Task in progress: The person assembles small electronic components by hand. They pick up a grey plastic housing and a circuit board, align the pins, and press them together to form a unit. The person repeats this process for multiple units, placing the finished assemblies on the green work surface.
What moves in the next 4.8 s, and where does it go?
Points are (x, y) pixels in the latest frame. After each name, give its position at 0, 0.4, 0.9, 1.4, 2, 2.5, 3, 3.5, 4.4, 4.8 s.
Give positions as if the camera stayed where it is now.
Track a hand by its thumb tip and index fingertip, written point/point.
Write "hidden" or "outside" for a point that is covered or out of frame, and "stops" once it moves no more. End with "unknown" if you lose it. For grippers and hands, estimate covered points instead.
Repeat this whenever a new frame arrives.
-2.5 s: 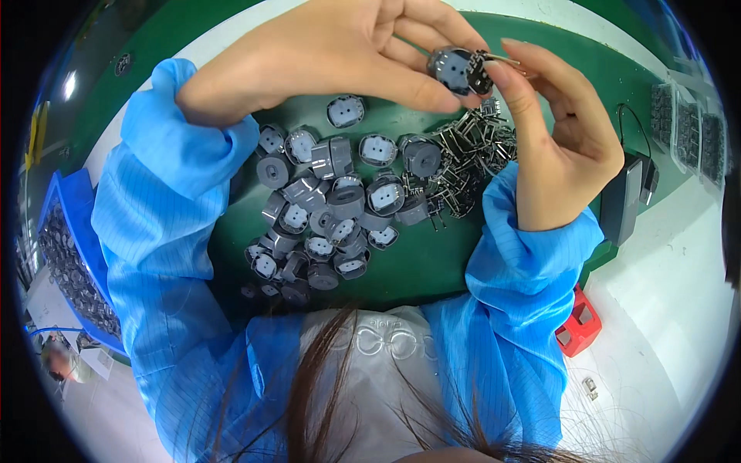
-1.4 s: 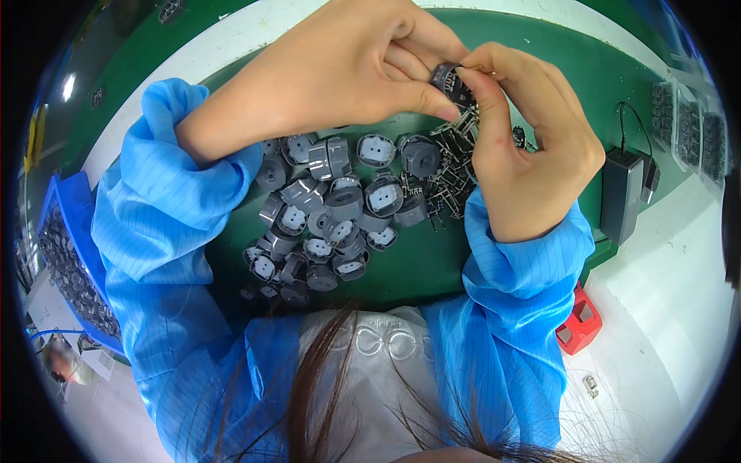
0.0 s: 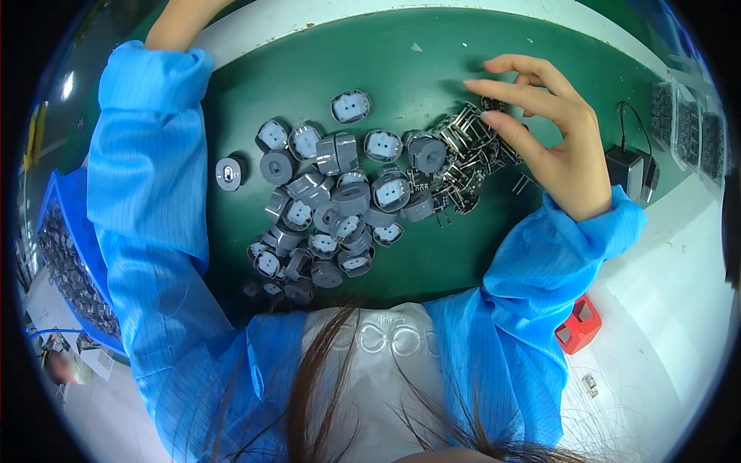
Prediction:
grey plastic housing: (350, 106) (367, 97) (422, 52) (436, 77) (456, 51) hidden hidden hidden hidden hidden
small round circuit board with pins: hidden (507, 72) (443, 88) (448, 84) (457, 58) hidden hidden hidden hidden hidden
grey plastic housing: (382, 146) (382, 146) (382, 146) (382, 146) (382, 146) (382, 146) (384, 100) (392, 78) (435, 67) hidden
small round circuit board with pins: hidden hidden hidden hidden hidden (470, 93) (496, 73) (434, 93) (439, 77) hidden
left hand: outside (344, 113)/(391, 96) (398, 77)/(428, 42) (431, 115)/(436, 71) (416, 39)/(434, 23) outside (390, 112)/(387, 83) (372, 91)/(399, 59) (422, 92)/(433, 68) outside
right hand: (486, 119)/(472, 88) (494, 78)/(477, 54) (451, 77)/(451, 53) (466, 71)/(469, 57) (441, 83)/(442, 42) (476, 91)/(456, 70) (501, 69)/(493, 46) (445, 83)/(449, 67) (433, 79)/(431, 27) (458, 103)/(460, 84)

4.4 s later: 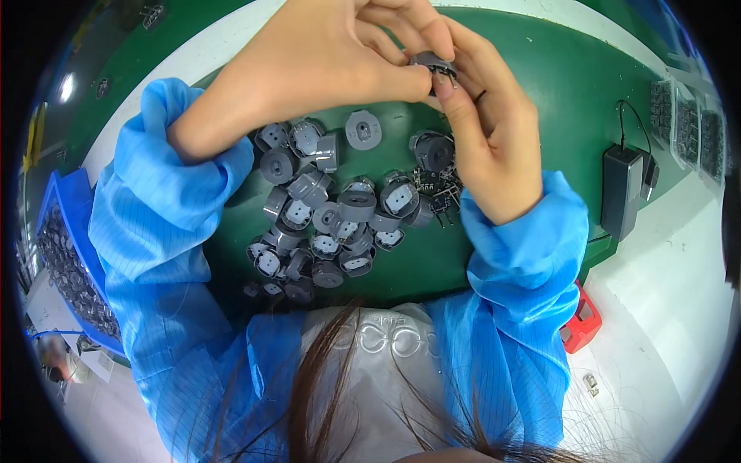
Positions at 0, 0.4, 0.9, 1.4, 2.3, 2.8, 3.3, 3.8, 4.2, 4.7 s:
grey plastic housing: (362, 130) (362, 130) (362, 130) (436, 49) (417, 65) (428, 81) (445, 65) hidden hidden hidden
small round circuit board with pins: hidden (440, 115) (468, 81) (468, 86) (473, 75) (440, 85) (445, 73) hidden hidden hidden
grey plastic housing: hidden hidden hidden (364, 126) (364, 126) (364, 126) (364, 126) (364, 126) (364, 126) (395, 78)
small round circuit board with pins: hidden hidden hidden hidden hidden hidden (494, 100) (494, 100) (493, 100) (477, 86)
left hand: (421, 90)/(431, 67) outside (354, 173)/(388, 143) (443, 64)/(467, 52) (417, 100)/(440, 53) (427, 123)/(413, 66) (425, 89)/(431, 57) outside outside (369, 100)/(403, 72)
right hand: (431, 77)/(429, 26) (457, 101)/(459, 82) (477, 71)/(478, 58) (477, 78)/(484, 52) (486, 64)/(497, 38) (452, 74)/(470, 53) (455, 64)/(455, 16) (491, 69)/(500, 30) (485, 101)/(502, 76) (478, 81)/(488, 67)

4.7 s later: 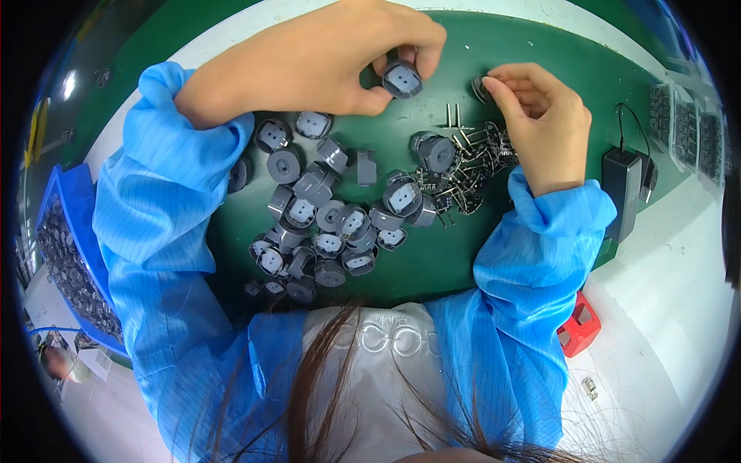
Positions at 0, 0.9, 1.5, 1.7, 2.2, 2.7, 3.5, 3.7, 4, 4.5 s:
grey plastic housing: (402, 80) (434, 69) (446, 80) (448, 82) (450, 74) hidden hidden hidden outside hidden
small round circuit board with pins: (482, 89) (447, 87) (456, 87) (458, 87) (453, 83) hidden hidden hidden hidden hidden
left hand: (376, 101)/(410, 74) (419, 85)/(443, 48) (435, 109)/(446, 69) (442, 112)/(452, 76) (457, 97)/(464, 53) outside outside outside outside (317, 283)/(219, 177)
right hand: (482, 85)/(492, 72) (455, 75)/(465, 59) (466, 76)/(476, 63) (474, 75)/(480, 60) (449, 98)/(446, 32) (443, 120)/(464, 96) (445, 116)/(456, 97) (446, 117)/(457, 98) (451, 110)/(459, 98) (431, 123)/(444, 118)

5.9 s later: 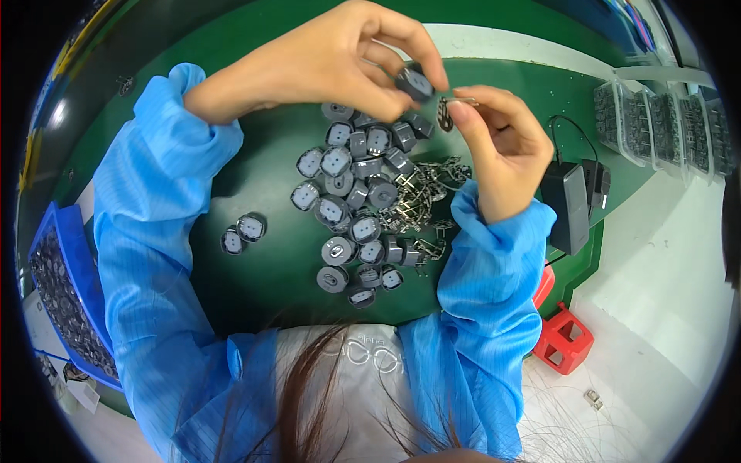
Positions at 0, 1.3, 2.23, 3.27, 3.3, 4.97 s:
grey plastic housing: (415, 83) (412, 123) hidden hidden hidden hidden
small round circuit board with pins: (445, 113) (414, 131) hidden hidden hidden hidden
grey plastic housing: hidden hidden (430, 120) (452, 129) (452, 128) hidden
small round circuit board with pins: hidden hidden (471, 155) (471, 136) (470, 139) hidden
left hand: (395, 110)/(422, 86) (411, 149)/(438, 101) (414, 118)/(438, 88) (444, 147)/(460, 134) (443, 149)/(458, 132) unknown
right hand: (446, 107)/(454, 88) (412, 136)/(420, 85) (471, 169)/(474, 152) (481, 134)/(498, 109) (482, 135)/(495, 113) (424, 156)/(440, 149)

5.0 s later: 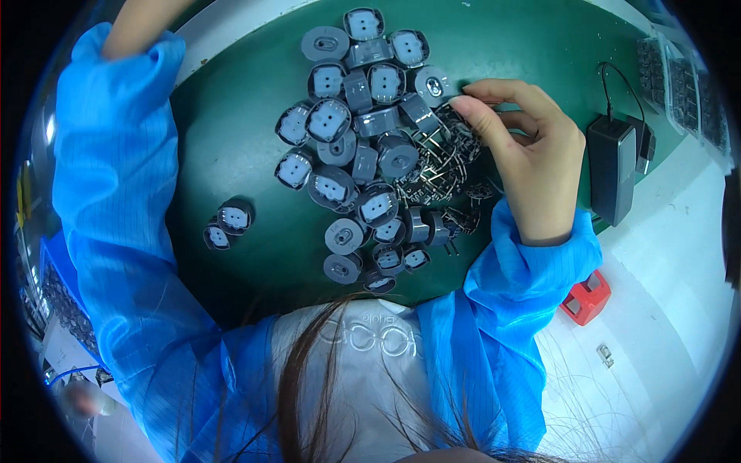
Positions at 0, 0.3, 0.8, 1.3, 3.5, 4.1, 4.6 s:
grey plastic housing: (409, 47) (411, 48) (421, 50) (478, 77) hidden hidden hidden
small round circuit board with pins: hidden (474, 104) (496, 87) (489, 85) hidden hidden hidden
grey plastic housing: (433, 86) (433, 86) (433, 86) (433, 86) (433, 86) (456, 32) (468, 43)
small round circuit board with pins: hidden hidden hidden hidden (488, 112) (524, 93) (494, 93)
right hand: (454, 103)/(473, 92) (473, 100)/(477, 83) (498, 82)/(510, 62) (503, 77)/(517, 60) (479, 120)/(490, 104) (514, 85)/(528, 61) (500, 87)/(503, 56)

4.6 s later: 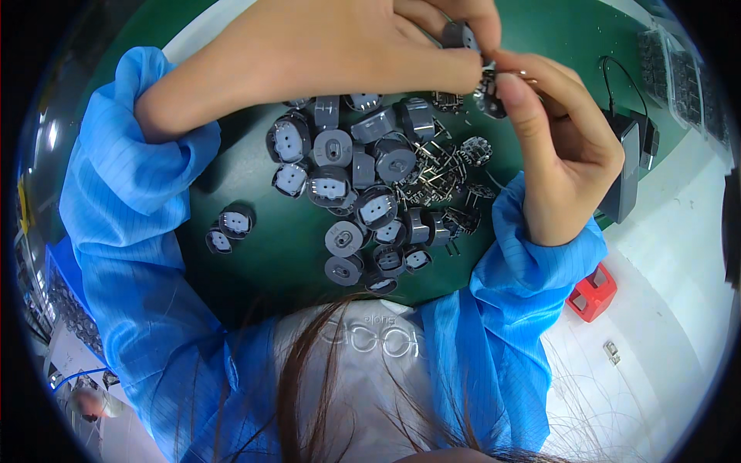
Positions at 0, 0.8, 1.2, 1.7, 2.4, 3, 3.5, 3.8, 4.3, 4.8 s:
grey plastic housing: (461, 39) (468, 79) (476, 78) (474, 59) hidden hidden hidden hidden hidden hidden
small round circuit board with pins: (490, 90) (481, 86) (487, 83) (478, 68) hidden hidden hidden hidden hidden hidden
grey plastic housing: (362, 98) (362, 98) (362, 98) (362, 98) (362, 98) (362, 98) (446, 58) (440, 75) (445, 58) (460, 49)
small round circuit board with pins: (447, 101) hidden hidden hidden (443, 93) (459, 85) (457, 83) (452, 85) (453, 66) (465, 58)
left hand: (489, 103)/(477, 69) (453, 116)/(465, 69) (473, 114)/(471, 72) (452, 89)/(474, 61) outside (373, 42)/(402, 8) (431, 99)/(459, 52) (432, 114)/(473, 75) (428, 96)/(454, 58) (439, 76)/(471, 43)
right hand: (495, 84)/(498, 51) (498, 76)/(508, 58) (496, 66)/(510, 52) (471, 70)/(476, 14) (457, 119)/(444, 97) (480, 96)/(490, 75) (474, 75)/(488, 45) (478, 78)/(486, 65) (470, 40)/outside (456, 67)/(466, 5)

